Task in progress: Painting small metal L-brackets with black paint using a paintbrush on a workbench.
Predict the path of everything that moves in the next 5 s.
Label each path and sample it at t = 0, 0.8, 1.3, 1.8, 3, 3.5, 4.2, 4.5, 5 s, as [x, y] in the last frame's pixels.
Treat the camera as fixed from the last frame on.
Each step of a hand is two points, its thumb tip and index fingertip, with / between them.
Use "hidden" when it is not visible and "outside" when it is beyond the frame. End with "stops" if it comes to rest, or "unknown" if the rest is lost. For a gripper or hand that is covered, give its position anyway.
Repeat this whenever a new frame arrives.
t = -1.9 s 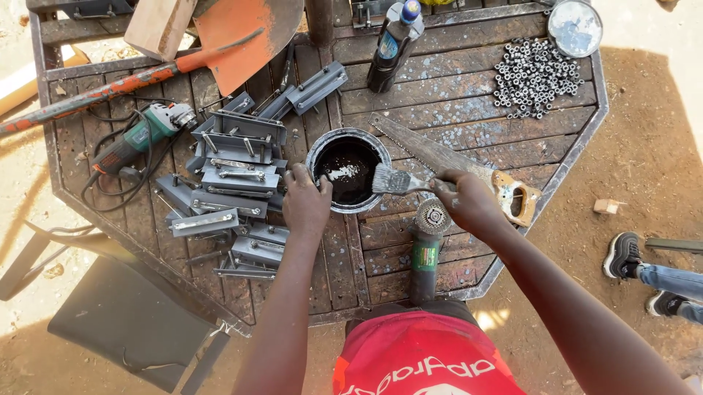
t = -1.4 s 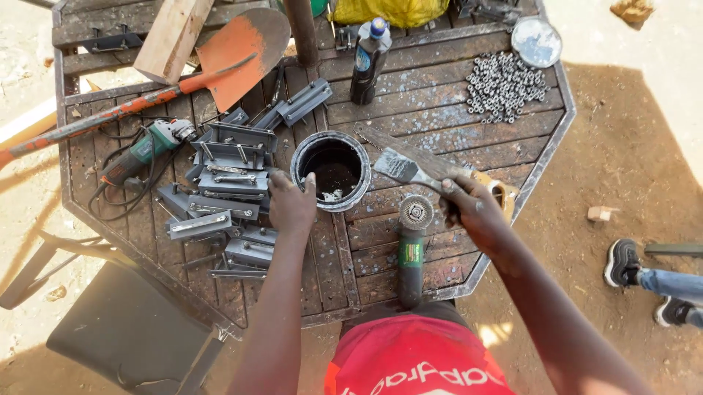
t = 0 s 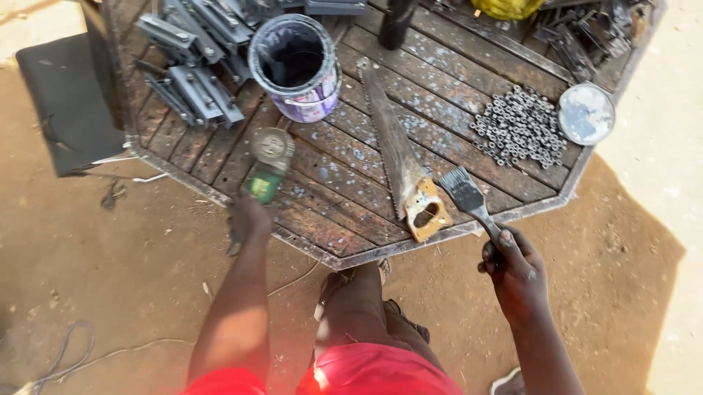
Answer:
paintbrush: [476, 208] [461, 128] [500, 68] [541, 45] [693, 17] [682, 47] [487, 91] [425, 122] [381, 114]
green angle grinder with black rear: [261, 184] [230, 180] stops
hand saw with wooden handle: [400, 159] [400, 159] [393, 161] [390, 163] outside [445, 10] stops
metal L-bracket: hidden hidden hidden hidden hidden hidden [438, 152] [418, 165] [322, 209]
left hand: [272, 208]/[246, 196] [419, 232]/[381, 211] [428, 211]/[390, 221] [415, 192]/[389, 204] [458, 14]/[433, 7] outside [434, 135]/[416, 152] [413, 149]/[396, 158] [310, 201]/[309, 207]
right hand: [503, 236]/[492, 231] [483, 151]/[476, 154] [528, 82]/[516, 87] [570, 60]/[557, 62] [681, 57]/[689, 41] [674, 73]/[674, 72] [475, 122]/[475, 120] [422, 154]/[431, 148] [383, 153]/[382, 142]

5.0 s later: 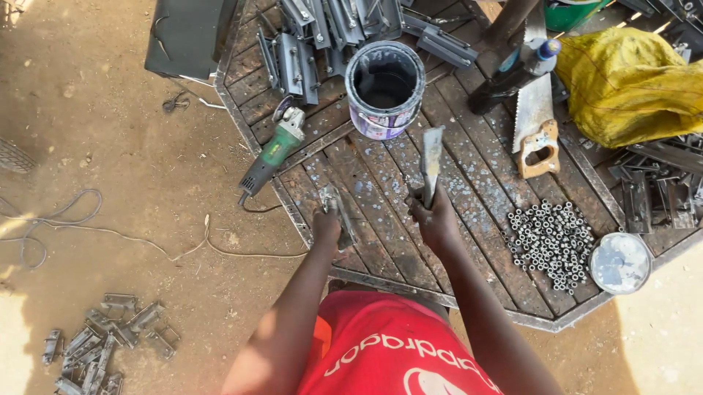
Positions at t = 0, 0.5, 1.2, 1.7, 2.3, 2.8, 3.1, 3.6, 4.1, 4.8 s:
paintbrush: [431, 170] [367, 178] [346, 174] [388, 111] [441, 77] [523, 155] [530, 214] [543, 233] [485, 224] [519, 229]
open paint can: [384, 88] [384, 88] [384, 88] [384, 88] [394, 89] [465, 153] [475, 203] [475, 215] stops
metal L-bracket: [337, 217] [357, 200] [340, 206] [309, 205] [331, 191] [373, 211] [382, 215] [372, 212] [370, 208] [405, 199]
left hand: [330, 205]/[327, 209] [354, 202]/[354, 205] [336, 207]/[339, 209] [299, 201]/[305, 206] [319, 180]/[326, 187] [366, 209]/[364, 207] [384, 227]/[383, 223] [368, 228]/[367, 228] [358, 228]/[358, 229] [379, 222]/[379, 217]
right hand: [414, 203]/[418, 194] [365, 213]/[373, 203] [347, 218]/[356, 206] [379, 121]/[393, 124] [420, 102]/[432, 98] [487, 176]/[499, 173] [492, 230]/[504, 233] [530, 250]/[542, 254] [484, 229]/[486, 219] [529, 212]/[535, 216]

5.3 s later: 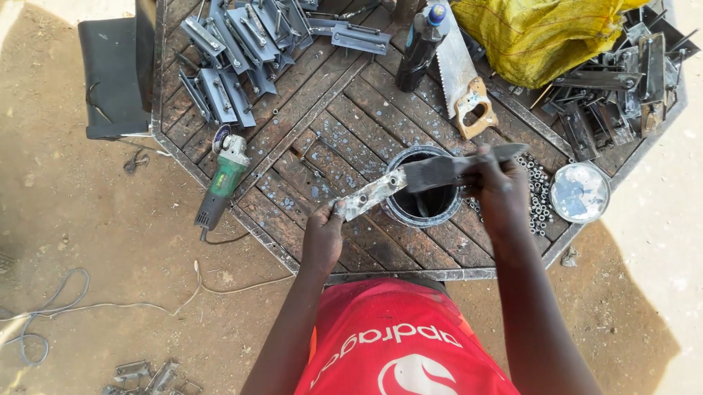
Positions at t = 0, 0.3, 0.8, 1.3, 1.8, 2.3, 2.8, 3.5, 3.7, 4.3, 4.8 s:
paintbrush: [461, 168] [461, 166] [462, 171] [487, 167] [490, 153] [476, 160] [489, 143] [499, 149] [450, 206] [464, 193] [511, 133]
metal L-bracket: [371, 194] [381, 192] [387, 195] [390, 191] [411, 187] [410, 182] [414, 179] [417, 171] [411, 163] [411, 163] [416, 174]
left hand: [338, 209]/[343, 208] [342, 205]/[346, 202] [353, 201]/[364, 216] [349, 201]/[358, 215] [380, 197]/[390, 216] [374, 202]/[386, 216] [384, 200]/[385, 214] [388, 193]/[392, 204] [379, 193]/[387, 202] [379, 194]/[386, 205] [381, 199]/[385, 212]
right hand: [484, 150]/[470, 161] [470, 157]/[469, 162] [471, 165]/[471, 175] [495, 160]/[492, 169] [503, 140]/[498, 157] [479, 168]/[479, 165] [497, 141]/[496, 148] [497, 154]/[494, 156] [462, 221]/[458, 222] [480, 194]/[471, 199] [529, 132]/[520, 141]

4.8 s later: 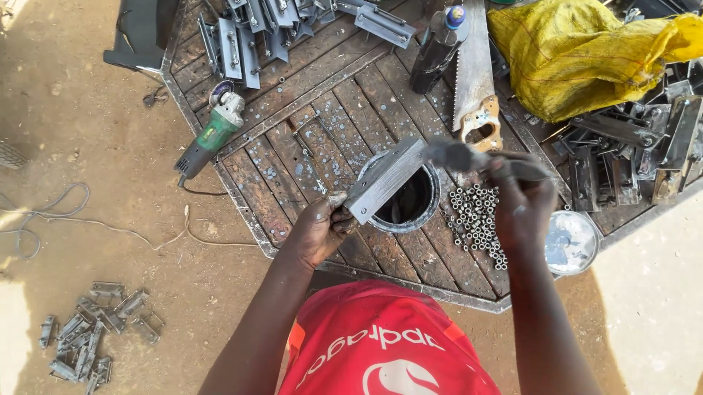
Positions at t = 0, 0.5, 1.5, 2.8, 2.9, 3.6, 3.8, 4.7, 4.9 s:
paintbrush: [481, 161] [440, 186] [495, 166] [482, 173] [509, 166] [533, 169] [502, 180] [434, 173] [454, 173]
metal L-bracket: [386, 179] [380, 178] [395, 183] [396, 183] [399, 184] [385, 190] [378, 186] [413, 147] [408, 154]
left hand: [344, 194]/[344, 208] [340, 195]/[338, 209] [366, 200]/[368, 189] [356, 198]/[367, 187] [353, 200]/[363, 193] [355, 204]/[357, 203] [357, 188]/[354, 196] [416, 142]/[391, 164] [409, 157]/[400, 193]
right hand: [497, 166]/[488, 173] [462, 190]/[451, 195] [495, 169]/[496, 165] [492, 168]/[485, 175] [521, 159]/[512, 168] [550, 159]/[539, 162] [488, 182]/[482, 169] [423, 166]/[430, 163] [400, 178]/[415, 180]

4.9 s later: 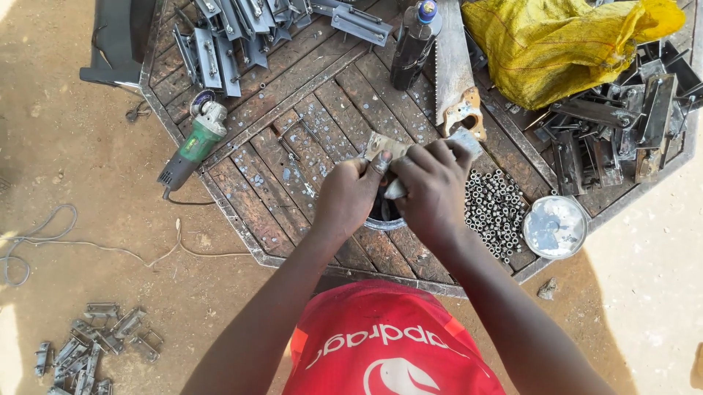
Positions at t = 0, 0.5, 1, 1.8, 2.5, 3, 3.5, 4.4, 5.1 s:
paintbrush: [434, 165] [432, 179] [429, 161] [473, 167] [406, 159] [371, 171] [392, 179] [414, 181] [421, 185]
metal L-bracket: [387, 149] [362, 164] [374, 170] [363, 174] [371, 163] [363, 158] [367, 167] [379, 179] [385, 186]
left hand: [387, 151]/[382, 189] [330, 180]/[334, 186] [335, 185]/[350, 195] [320, 191]/[335, 200] [334, 181]/[352, 196] [331, 179]/[344, 191] [336, 184]/[347, 195] [342, 195]/[352, 200] [348, 198]/[343, 189]
right hand: [381, 173]/[395, 175] [445, 156]/[426, 153] [441, 145]/[442, 159] [488, 155]/[482, 168] [414, 158]/[413, 150] [376, 177]/[373, 172] [386, 187]/[392, 180] [425, 180]/[421, 196] [432, 172]/[433, 190]

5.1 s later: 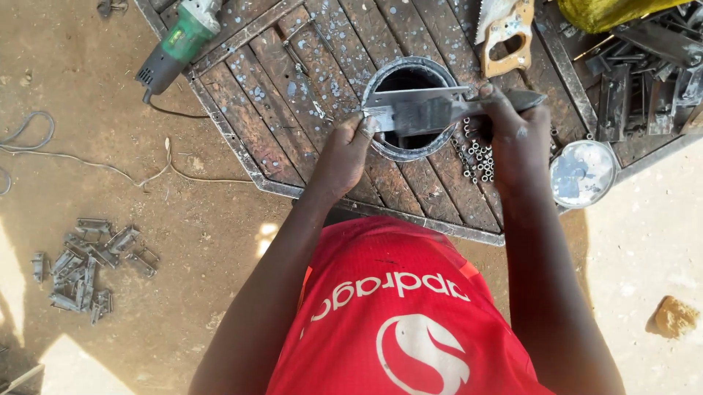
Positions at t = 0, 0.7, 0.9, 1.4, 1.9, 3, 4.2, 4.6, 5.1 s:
paintbrush: [467, 108] [465, 89] [462, 99] [549, 101] [516, 124] [481, 84] [432, 100] stops
metal L-bracket: [415, 110] [416, 110] [414, 103] [423, 143] [411, 143] [372, 123] [314, 133] [256, 150] [247, 148]
left hand: [372, 120]/[363, 110] [378, 118]/[386, 138] [373, 115]/[383, 136] [368, 154]/[372, 121] [356, 157]/[359, 132] [317, 131]/[320, 137] [297, 156]/[311, 154] [263, 163]/[264, 168] [247, 156]/[246, 152]
right hand: [485, 91]/[481, 116] [491, 79]/[474, 87] [475, 92]/[469, 97] [586, 80]/[585, 101] [536, 104]/[525, 121] [483, 104]/[479, 86] [297, 170]/[308, 158] [266, 154]/[276, 151] [248, 152]/[254, 142]

